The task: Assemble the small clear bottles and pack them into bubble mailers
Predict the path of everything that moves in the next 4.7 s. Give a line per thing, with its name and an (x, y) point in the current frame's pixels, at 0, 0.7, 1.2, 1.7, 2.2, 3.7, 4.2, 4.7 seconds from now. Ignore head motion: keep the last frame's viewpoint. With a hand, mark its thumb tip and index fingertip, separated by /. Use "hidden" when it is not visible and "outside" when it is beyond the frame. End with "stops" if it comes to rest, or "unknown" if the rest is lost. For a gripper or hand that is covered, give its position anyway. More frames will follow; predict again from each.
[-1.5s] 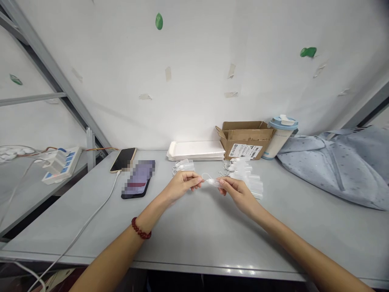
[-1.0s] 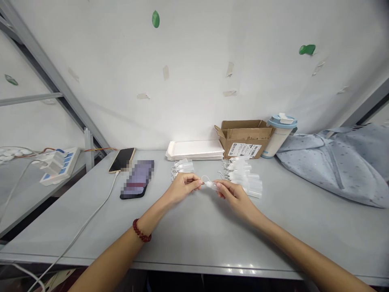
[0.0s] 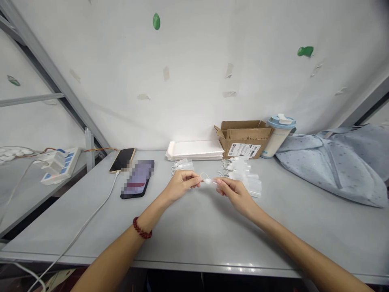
small clear needle-tip bottle: (211, 182) (210, 184) (187, 163) (184, 166) stops
small clear needle-tip bottle: hidden hidden hidden hidden (241, 166) (221, 177) stops
left hand: (203, 178)/(203, 185) (203, 180)/(201, 185) (179, 162)/(178, 164) (176, 167)/(176, 168) (173, 163)/(174, 164) (202, 181)/(205, 183) stops
right hand: (218, 179)/(219, 193) (218, 180)/(218, 194) (237, 165)/(235, 166) (238, 167)/(234, 165) (240, 166)/(234, 164) (228, 171)/(225, 175) stops

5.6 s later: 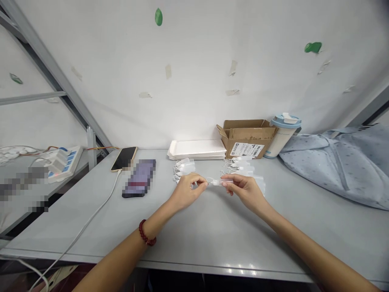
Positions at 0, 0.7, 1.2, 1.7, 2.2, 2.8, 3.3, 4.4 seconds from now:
small clear needle-tip bottle: (219, 182) (219, 187) (220, 183) (219, 185) (189, 171) (187, 175) hidden hidden
small clear needle-tip bottle: hidden hidden hidden hidden hidden (241, 183) (237, 182) (223, 191)
left hand: (205, 184)/(208, 189) (208, 187)/(210, 193) (209, 184)/(209, 190) (209, 184)/(208, 188) (179, 170)/(179, 175) (178, 173)/(179, 174) (197, 179)/(198, 179) (209, 186)/(212, 188)
right hand: (222, 182)/(220, 180) (221, 185)/(219, 187) (223, 181)/(220, 184) (222, 182)/(220, 185) (237, 171)/(237, 173) (238, 186)/(236, 183) (235, 183)/(231, 182) (222, 191)/(220, 193)

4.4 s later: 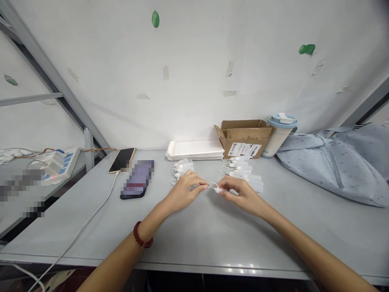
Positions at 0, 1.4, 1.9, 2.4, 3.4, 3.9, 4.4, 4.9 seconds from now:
small clear needle-tip bottle: (221, 191) (220, 193) (215, 184) (215, 187) (195, 181) (195, 181) (195, 181) hidden
small clear needle-tip bottle: hidden hidden hidden hidden hidden hidden (236, 194) (230, 204)
left hand: (207, 186)/(210, 188) (210, 191)/(212, 196) (204, 182)/(206, 186) (206, 187)/(208, 191) (178, 173)/(180, 176) (175, 168)/(176, 168) (196, 176)/(199, 179) (212, 192)/(213, 199)
right hand: (220, 190)/(218, 193) (217, 192)/(213, 192) (219, 186)/(217, 189) (220, 188)/(219, 192) (233, 179)/(238, 186) (239, 189)/(249, 192) (237, 195)/(239, 201) (221, 193)/(218, 202)

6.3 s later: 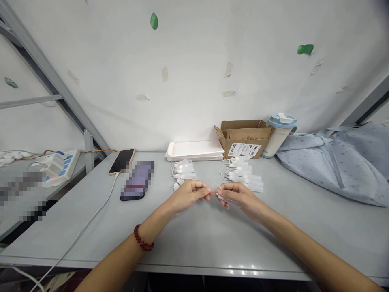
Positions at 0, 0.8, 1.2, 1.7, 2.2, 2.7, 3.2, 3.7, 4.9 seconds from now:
small clear needle-tip bottle: (226, 200) (223, 195) (223, 192) (219, 187) (217, 182) (216, 188) (216, 188) (191, 173) (187, 177)
left hand: (213, 189)/(212, 200) (212, 189)/(212, 199) (214, 192)/(214, 202) (209, 182)/(209, 192) (203, 177)/(204, 184) (207, 185)/(206, 192) (205, 187)/(205, 195) (180, 171)/(179, 179) (172, 169)/(173, 175)
right hand: (218, 191)/(219, 201) (217, 190)/(222, 201) (215, 192)/(219, 193) (218, 186)/(219, 188) (221, 183)/(218, 184) (220, 186)/(218, 187) (218, 188)/(216, 187) (230, 172)/(229, 173) (235, 179)/(236, 178)

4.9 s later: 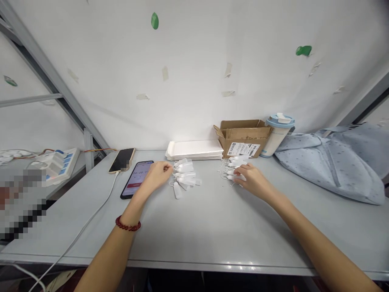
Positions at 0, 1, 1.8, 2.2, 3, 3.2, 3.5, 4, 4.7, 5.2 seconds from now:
small clear needle-tip bottle: (237, 178) (221, 183) (219, 186) (219, 187) (218, 189) (218, 188) (218, 189) (196, 180) (183, 190) (184, 198)
left hand: (172, 168)/(173, 174) (202, 181)/(204, 180) (206, 182)/(207, 186) (206, 182)/(205, 187) (207, 186)/(207, 190) (207, 186)/(207, 191) (207, 186)/(208, 191) (185, 172)/(184, 178) (175, 179)/(171, 186) (174, 167)/(173, 173)
right hand: (234, 178)/(235, 177) (221, 180)/(219, 188) (219, 182)/(216, 189) (220, 183)/(217, 190) (218, 185)/(216, 182) (218, 185)/(217, 181) (218, 185)/(217, 182) (225, 177)/(224, 172) (235, 167)/(235, 163) (237, 174)/(234, 171)

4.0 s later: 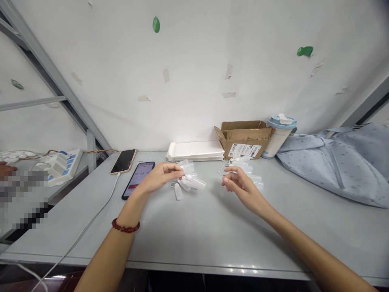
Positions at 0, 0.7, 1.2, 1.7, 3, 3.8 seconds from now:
small clear needle-tip bottle: (196, 182) (184, 191) (184, 200) stops
small clear needle-tip bottle: hidden hidden hidden (233, 175) (216, 188) (216, 187)
left hand: (185, 174)/(184, 179) (176, 180)/(171, 188) (174, 168)/(174, 174) (181, 166)/(182, 171) (203, 180)/(201, 191) (204, 180)/(203, 191)
right hand: (225, 178)/(224, 174) (236, 168)/(235, 164) (238, 175)/(235, 173) (234, 178)/(229, 175) (220, 185)/(215, 184) (221, 186)/(215, 185)

